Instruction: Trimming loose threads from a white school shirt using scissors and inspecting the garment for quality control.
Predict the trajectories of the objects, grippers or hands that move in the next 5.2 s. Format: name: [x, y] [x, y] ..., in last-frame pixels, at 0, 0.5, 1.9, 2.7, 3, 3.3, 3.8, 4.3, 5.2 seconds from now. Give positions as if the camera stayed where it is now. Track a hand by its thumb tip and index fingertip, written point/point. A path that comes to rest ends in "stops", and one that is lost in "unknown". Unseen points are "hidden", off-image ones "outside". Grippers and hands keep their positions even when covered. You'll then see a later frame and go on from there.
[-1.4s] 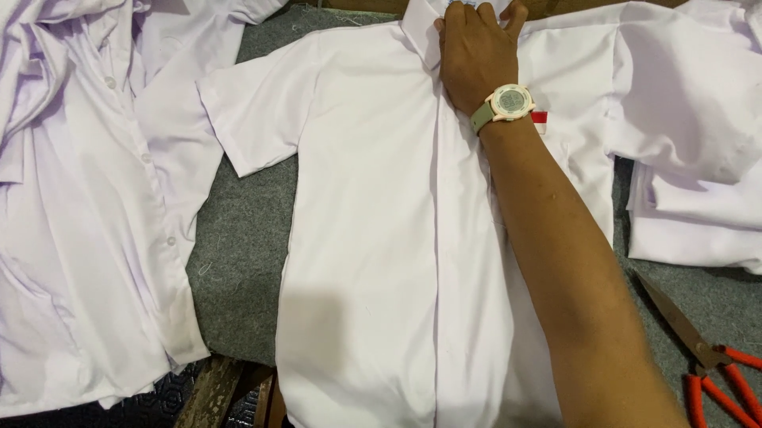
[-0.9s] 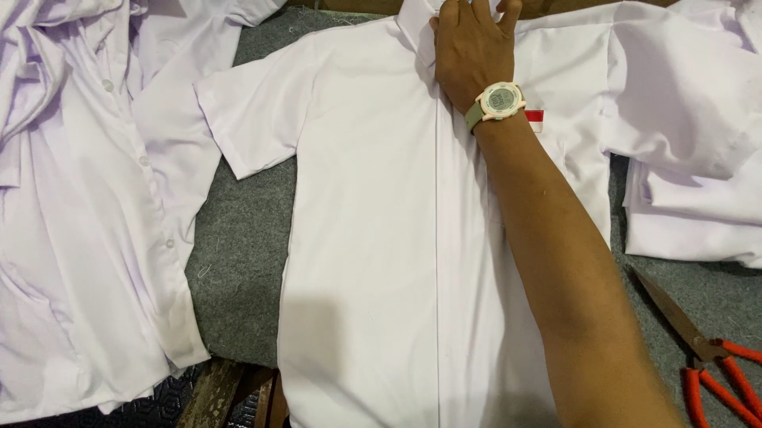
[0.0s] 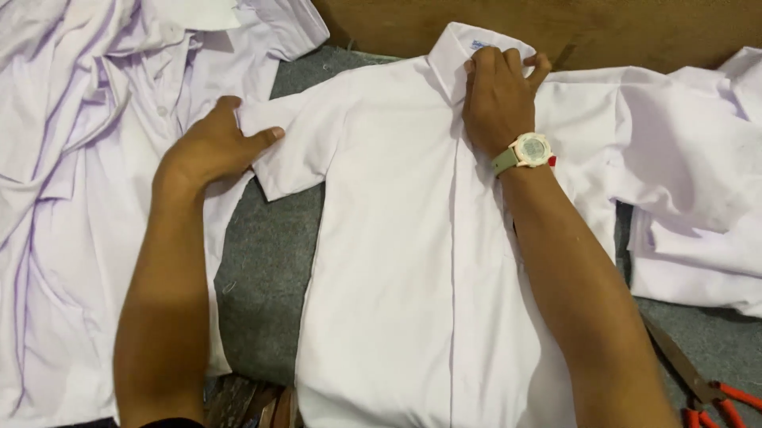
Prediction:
white school shirt with flag patch and badge: [456, 250] [455, 240] [459, 243] [456, 247] [452, 237] [457, 248] [456, 245] [452, 238] [468, 226]
left hand: [279, 132]/[232, 100] [251, 129]/[229, 73] [271, 126]/[264, 96] [287, 107]/[262, 81] [225, 88]/[216, 82] [249, 116]/[237, 100] [326, 157]/[309, 117] [389, 175]/[394, 157] [427, 103]/[432, 105]
right hand: [483, 67]/[475, 72] [484, 70]/[479, 75] [478, 74]/[488, 87] [463, 88]/[469, 82] [446, 78]/[451, 75] [454, 78]/[459, 76] [456, 86]/[462, 88] [449, 106]/[479, 84] [486, 147]/[482, 159]

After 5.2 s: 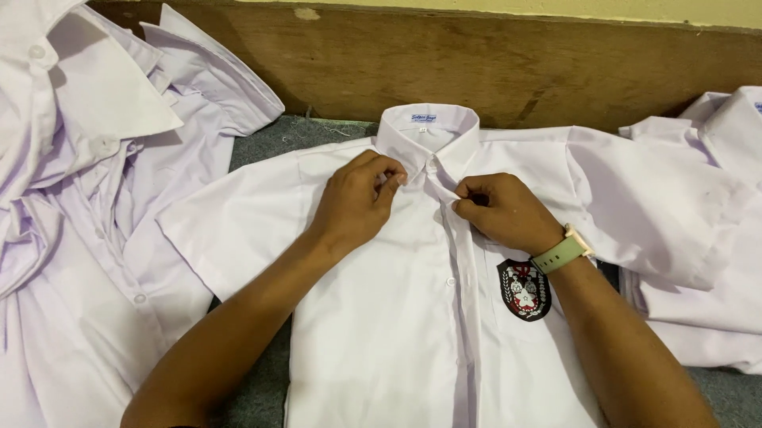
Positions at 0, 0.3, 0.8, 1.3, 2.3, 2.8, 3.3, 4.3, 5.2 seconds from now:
white school shirt with flag patch and badge: [455, 297] [453, 299] [455, 299] [452, 299] [441, 298] [441, 298] [441, 301] [433, 283] [435, 284]
red-handled scissors: hidden hidden hidden hidden hidden hidden outside [482, 276] [478, 273]
left hand: [396, 177]/[401, 175] [414, 216]/[417, 196] [325, 129]/[346, 76] [435, 226]/[430, 218] [432, 234]/[435, 214] [432, 231]/[436, 211] [434, 227]/[435, 211] [432, 226]/[434, 204] [435, 226]/[438, 196]
right hand: [463, 208]/[461, 219] [467, 205]/[462, 223] [459, 200]/[481, 223] [454, 217]/[442, 221] unknown

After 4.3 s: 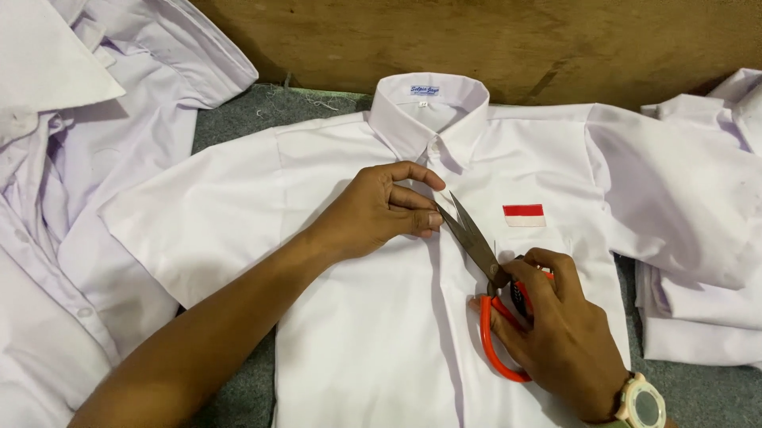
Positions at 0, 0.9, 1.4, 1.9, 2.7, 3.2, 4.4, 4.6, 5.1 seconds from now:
red-handled scissors: [498, 278] [497, 277] [506, 277] [519, 305] [511, 300] [518, 296] stops
right hand: [490, 311]/[508, 264] [484, 305]/[508, 264] [492, 304]/[515, 263] [545, 320]/[498, 310] [536, 309]/[491, 314] [553, 296]/[496, 316] [554, 296]/[498, 318] [557, 294]/[495, 319] [560, 291]/[496, 318]

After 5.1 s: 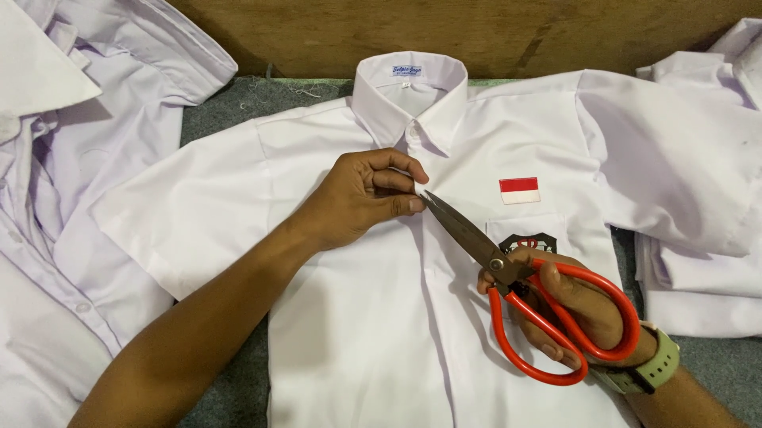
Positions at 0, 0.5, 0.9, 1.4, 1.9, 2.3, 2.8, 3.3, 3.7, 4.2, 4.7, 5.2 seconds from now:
white school shirt with flag patch and badge: [429, 267] [430, 268] [436, 285] [429, 274] [431, 274] [437, 270] [438, 267] [436, 269] stops
red-handled scissors: [505, 271] [498, 287] [442, 331] [451, 318] [495, 265] [497, 260] stops
right hand: [545, 264]/[484, 295] [526, 309]/[485, 294] [453, 343]/[454, 319] [462, 341]/[461, 308] [498, 293]/[511, 252] [494, 287]/[511, 247] stops

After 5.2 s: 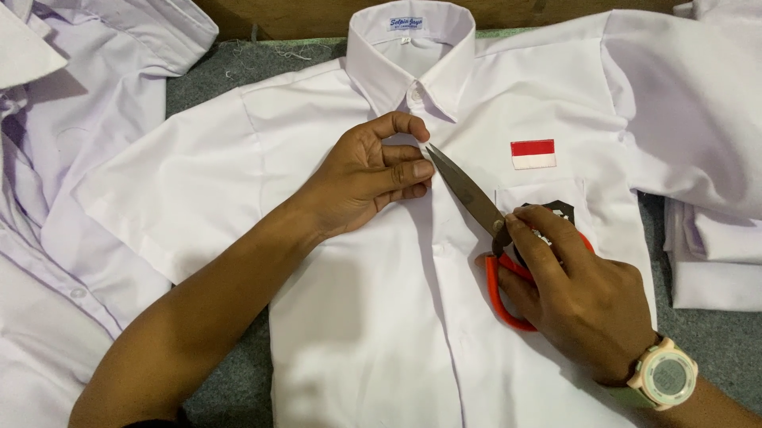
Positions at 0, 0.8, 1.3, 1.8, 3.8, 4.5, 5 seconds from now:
red-handled scissors: [502, 232] [531, 225] [600, 233] [746, 374] hidden outside outside
left hand: [427, 170]/[423, 142] [426, 166]/[425, 144] [429, 165]/[430, 147] [444, 199]/[455, 147] [431, 178]/[451, 151] [400, 183]/[434, 115] [424, 176]/[412, 162]
right hand: [500, 260]/[518, 221] [515, 253]/[548, 213] [597, 256]/[612, 223] [751, 408]/[752, 360] unknown

